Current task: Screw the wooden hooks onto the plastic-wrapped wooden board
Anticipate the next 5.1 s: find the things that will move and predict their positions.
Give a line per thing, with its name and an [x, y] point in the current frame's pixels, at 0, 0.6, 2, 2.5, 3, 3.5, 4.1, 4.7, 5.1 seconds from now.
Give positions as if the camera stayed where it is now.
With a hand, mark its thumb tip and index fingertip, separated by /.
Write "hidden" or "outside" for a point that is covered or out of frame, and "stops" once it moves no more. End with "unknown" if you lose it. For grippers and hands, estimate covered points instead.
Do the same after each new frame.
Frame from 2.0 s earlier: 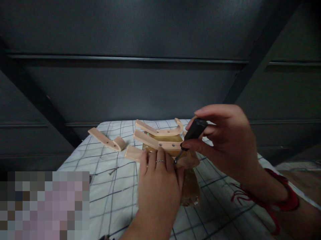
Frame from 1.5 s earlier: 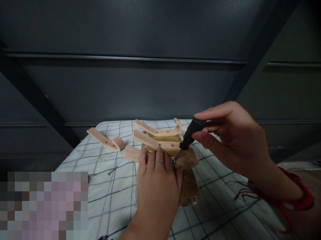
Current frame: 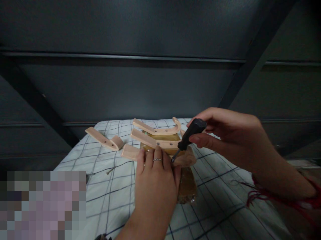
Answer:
black-handled screwdriver: [188, 137] [186, 136] [184, 138] [189, 136] [184, 136] [188, 135] [183, 143] [187, 136] [185, 137]
right hand: [186, 139]/[192, 136] [181, 135]/[179, 122] [191, 133]/[175, 121] [183, 136]/[198, 127] [184, 136]/[179, 121] [180, 136]/[184, 123] [186, 144]/[169, 130] [178, 138]/[180, 125] [185, 135]/[178, 126]

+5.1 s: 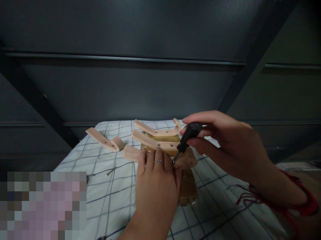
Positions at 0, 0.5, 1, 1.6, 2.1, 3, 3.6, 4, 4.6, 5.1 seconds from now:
right hand: [187, 137]/[179, 127] [182, 135]/[186, 123] [187, 138]/[176, 127] [181, 144]/[178, 131] [184, 141]/[179, 129] [187, 140]/[178, 127] [188, 142]/[173, 121] [189, 140]/[179, 130] [193, 134]/[181, 123] [186, 138]/[194, 127]

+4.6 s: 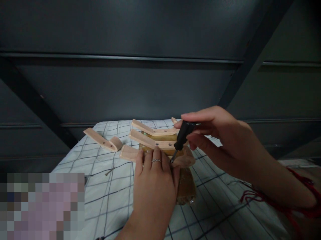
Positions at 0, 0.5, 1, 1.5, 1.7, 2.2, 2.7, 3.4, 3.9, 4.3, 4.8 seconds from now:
right hand: [189, 133]/[177, 122] [182, 137]/[190, 126] [179, 139]/[176, 122] [178, 140]/[177, 124] [177, 140]/[174, 127] [187, 141]/[179, 132] [181, 138]/[174, 124] [181, 137]/[178, 125] [190, 133]/[173, 125] [184, 141]/[180, 128] [177, 147]/[175, 129]

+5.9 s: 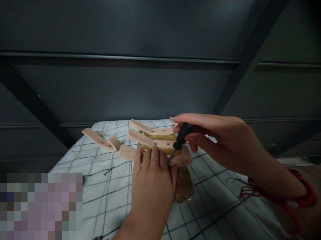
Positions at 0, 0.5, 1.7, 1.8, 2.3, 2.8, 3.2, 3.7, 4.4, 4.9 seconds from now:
black-handled screwdriver: [181, 139] [187, 137] [185, 135] [185, 135] [181, 133] [181, 135] stops
left hand: [172, 162]/[164, 151] [173, 163]/[164, 152] [173, 163]/[164, 152] [173, 163]/[164, 152] [171, 161]/[164, 152] [178, 177]/[170, 153] [171, 171]/[171, 154] [174, 176]/[171, 156] [175, 174]/[169, 154] [175, 175]/[169, 156]
right hand: [186, 133]/[169, 122] [178, 134]/[187, 128] [176, 136]/[184, 125] [175, 136]/[183, 125] [183, 130]/[172, 113] [180, 133]/[173, 116] [179, 137]/[174, 120] [171, 142]/[183, 135] [174, 134]/[173, 121] [174, 139]/[180, 123]

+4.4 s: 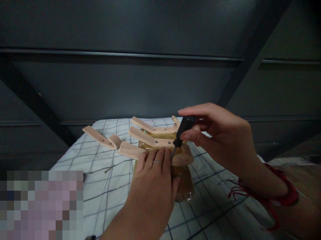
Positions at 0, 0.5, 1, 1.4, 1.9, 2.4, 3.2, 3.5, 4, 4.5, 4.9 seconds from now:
black-handled screwdriver: [182, 133] [182, 134] [178, 134] [180, 137] [188, 133] [179, 136] [183, 136] [182, 134] [183, 136] [182, 135] [187, 135]
right hand: [175, 132]/[174, 118] [174, 137]/[181, 121] [176, 133]/[171, 118] [177, 138]/[177, 125] [176, 131]/[187, 124] [180, 133]/[167, 122] [177, 136]/[174, 127] [177, 133]/[175, 122] [170, 138]/[182, 125] [184, 134]/[177, 121] [180, 133]/[193, 124]

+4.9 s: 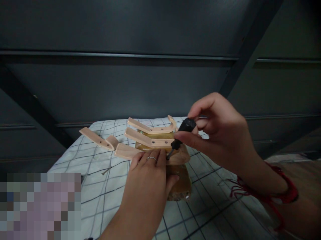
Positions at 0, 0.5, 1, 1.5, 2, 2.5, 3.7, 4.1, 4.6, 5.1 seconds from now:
black-handled screwdriver: [181, 135] [175, 133] [179, 135] [178, 136] [183, 134] [177, 135] [173, 141] [178, 134] [175, 135] [179, 134]
right hand: [174, 133]/[187, 123] [179, 127]/[168, 115] [177, 136]/[180, 124] [174, 138]/[183, 126] [174, 132]/[191, 122] [170, 136]/[168, 125] [174, 140]/[162, 132] [172, 134]/[182, 127] [177, 132]/[170, 123] [177, 128]/[176, 121]

